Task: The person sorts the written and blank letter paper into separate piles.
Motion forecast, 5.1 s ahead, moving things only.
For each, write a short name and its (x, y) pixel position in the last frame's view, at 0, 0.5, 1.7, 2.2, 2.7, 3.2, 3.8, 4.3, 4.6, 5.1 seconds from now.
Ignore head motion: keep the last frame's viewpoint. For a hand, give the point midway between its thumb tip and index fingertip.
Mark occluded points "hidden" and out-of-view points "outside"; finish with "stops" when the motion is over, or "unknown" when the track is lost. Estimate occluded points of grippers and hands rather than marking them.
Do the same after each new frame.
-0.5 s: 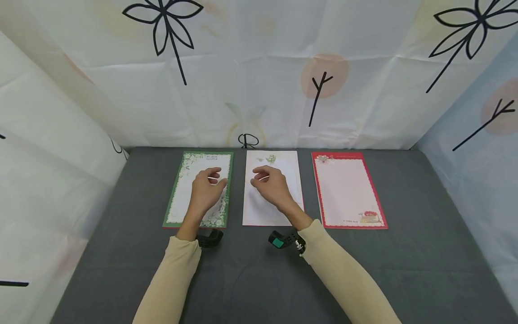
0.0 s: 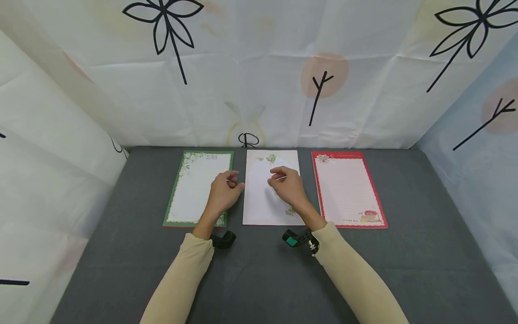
white letter paper with green floral corners: (274, 187) (274, 187) (273, 187) (274, 186) (271, 179) (275, 170) (284, 168) (304, 172) (314, 174) (332, 180)
left hand: (239, 179) (246, 183) (248, 184) (248, 180) (242, 174) (243, 169) (251, 168) (272, 170) (284, 172) (300, 177)
right hand: (268, 176) (286, 177) (295, 182) (295, 178) (297, 171) (304, 166) (315, 165) (334, 165) (345, 168) (363, 172)

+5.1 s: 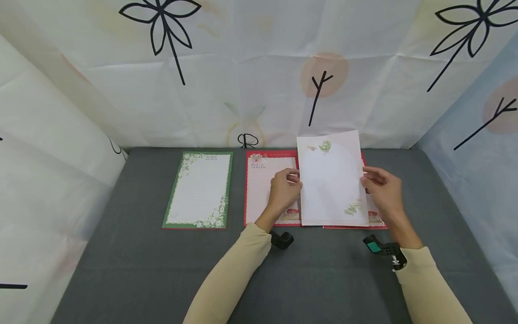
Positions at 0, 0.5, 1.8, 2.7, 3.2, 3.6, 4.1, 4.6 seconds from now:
white letter paper with green floral corners: (332, 180) (341, 182) (347, 187) stops
left hand: (300, 177) (309, 180) (318, 189) (317, 193) (315, 181) (301, 176) (275, 174) (256, 175)
right hand: (364, 173) (372, 174) (377, 177) (373, 183) (374, 180) (367, 175) (347, 174) (322, 177)

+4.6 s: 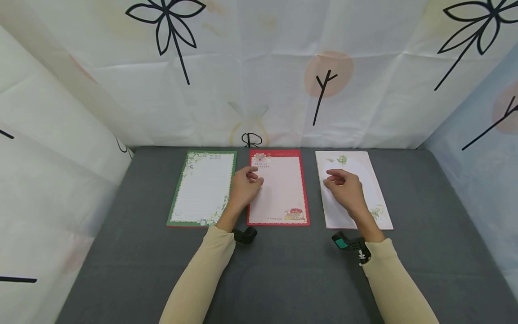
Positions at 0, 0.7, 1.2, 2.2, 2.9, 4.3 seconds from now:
red-bordered letter paper with writing: (278, 187) (278, 187) (277, 187) (277, 185) (277, 175) (266, 168)
left hand: (259, 174) (249, 182) (250, 183) (249, 180) (247, 177) (233, 170)
right hand: (326, 177) (303, 183) (301, 183) (301, 178) (306, 173) (298, 167)

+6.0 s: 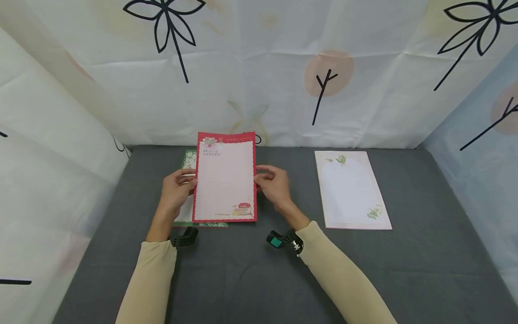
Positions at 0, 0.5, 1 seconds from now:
red-bordered letter paper with writing: (226, 177) (219, 182) (213, 187)
left hand: (194, 175) (189, 179) (183, 181)
right hand: (254, 172) (245, 176) (240, 179)

